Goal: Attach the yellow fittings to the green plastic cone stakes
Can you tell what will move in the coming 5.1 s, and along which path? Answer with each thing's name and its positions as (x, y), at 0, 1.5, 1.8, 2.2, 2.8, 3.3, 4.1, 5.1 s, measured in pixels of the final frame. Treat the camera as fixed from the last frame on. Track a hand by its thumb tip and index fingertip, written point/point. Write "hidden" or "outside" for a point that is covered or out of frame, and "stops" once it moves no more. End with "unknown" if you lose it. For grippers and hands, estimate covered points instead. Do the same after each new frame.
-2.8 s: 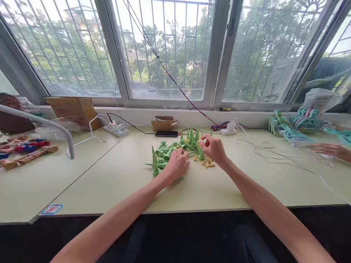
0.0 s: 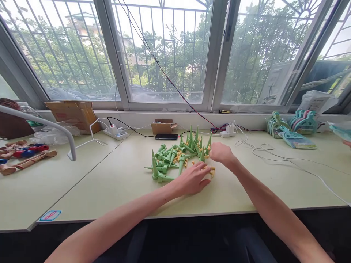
green plastic cone stake: (181, 164) (181, 164) (181, 164) (181, 164) (181, 164) (181, 164) (181, 163) (183, 157)
left hand: (210, 180)/(213, 173) (196, 168)/(198, 170) (198, 169)/(201, 170) (199, 171)/(200, 173) (200, 171)/(198, 176) (200, 172)/(197, 178) (210, 185)/(204, 190) (209, 177)/(200, 184)
right hand: (211, 154)/(212, 153) (189, 149)/(185, 148) (191, 149)/(186, 146) (188, 147)/(185, 143) (190, 147)/(189, 146) (191, 150)/(191, 149) (188, 158)/(183, 155) (185, 152)/(181, 150)

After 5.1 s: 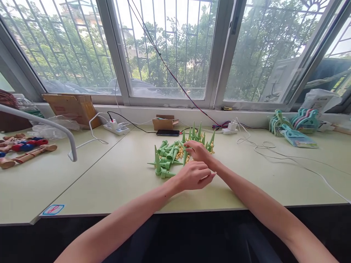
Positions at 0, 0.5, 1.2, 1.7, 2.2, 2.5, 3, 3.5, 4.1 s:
green plastic cone stake: (185, 153) (187, 143) (183, 143) (191, 145) (191, 145) (191, 145) (183, 147) (185, 148) (186, 149)
small yellow fitting: hidden hidden hidden hidden hidden (187, 156) (187, 147) (188, 144) (189, 144)
left hand: (212, 173)/(203, 180) (189, 144)/(189, 142) (184, 141)/(184, 136) (186, 143)/(186, 138) (186, 143)/(186, 138) (186, 143)/(185, 139) (183, 141)/(182, 141) (186, 143)/(185, 143) (187, 144)/(185, 143)
right hand: (187, 149)/(183, 146) (193, 145)/(188, 140) (190, 148)/(187, 148) (189, 158)/(187, 160) (189, 159)/(189, 160) (189, 157)/(191, 159) (188, 147)/(188, 148) (189, 145)/(187, 142) (190, 144)/(192, 144)

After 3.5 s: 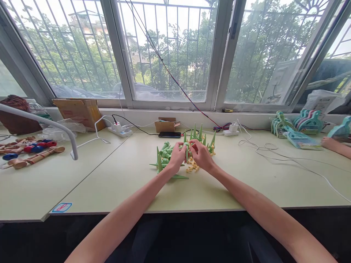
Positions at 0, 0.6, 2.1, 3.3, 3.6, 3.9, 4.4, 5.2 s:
right hand: (191, 147)/(188, 144) (191, 145)/(193, 146) (190, 147)/(192, 150) (191, 143)/(198, 154) (192, 144)/(198, 154) (192, 144)/(196, 157) (191, 144)/(194, 157) (189, 147)/(193, 156)

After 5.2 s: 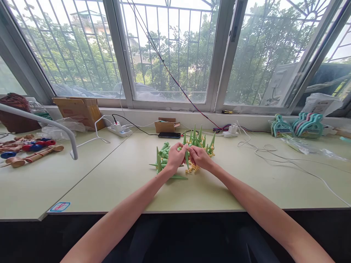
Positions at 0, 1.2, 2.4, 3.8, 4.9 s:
green plastic cone stake: (187, 156) (189, 158) (185, 148) (189, 148) (189, 148)

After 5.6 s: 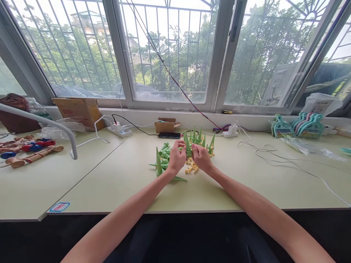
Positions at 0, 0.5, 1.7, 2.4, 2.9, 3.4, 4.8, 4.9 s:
left hand: (187, 147)/(185, 144) (183, 142)/(183, 149) (191, 146)/(188, 144) (191, 148)/(190, 144) (182, 140)/(183, 144) unknown

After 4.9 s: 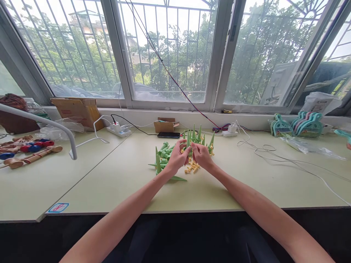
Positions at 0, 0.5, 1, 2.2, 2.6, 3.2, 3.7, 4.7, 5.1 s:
green plastic cone stake: (189, 142) (189, 142) (189, 142) (190, 148) (192, 153) (189, 149) (188, 148) (185, 148) (184, 149)
left hand: (193, 147)/(188, 142) (194, 149)/(190, 143) (193, 146)/(188, 144) (191, 143)/(189, 147) (193, 146)/(188, 145) (194, 151)/(190, 147) (194, 148)/(190, 146) (183, 140)/(184, 151) (184, 144)/(187, 151)

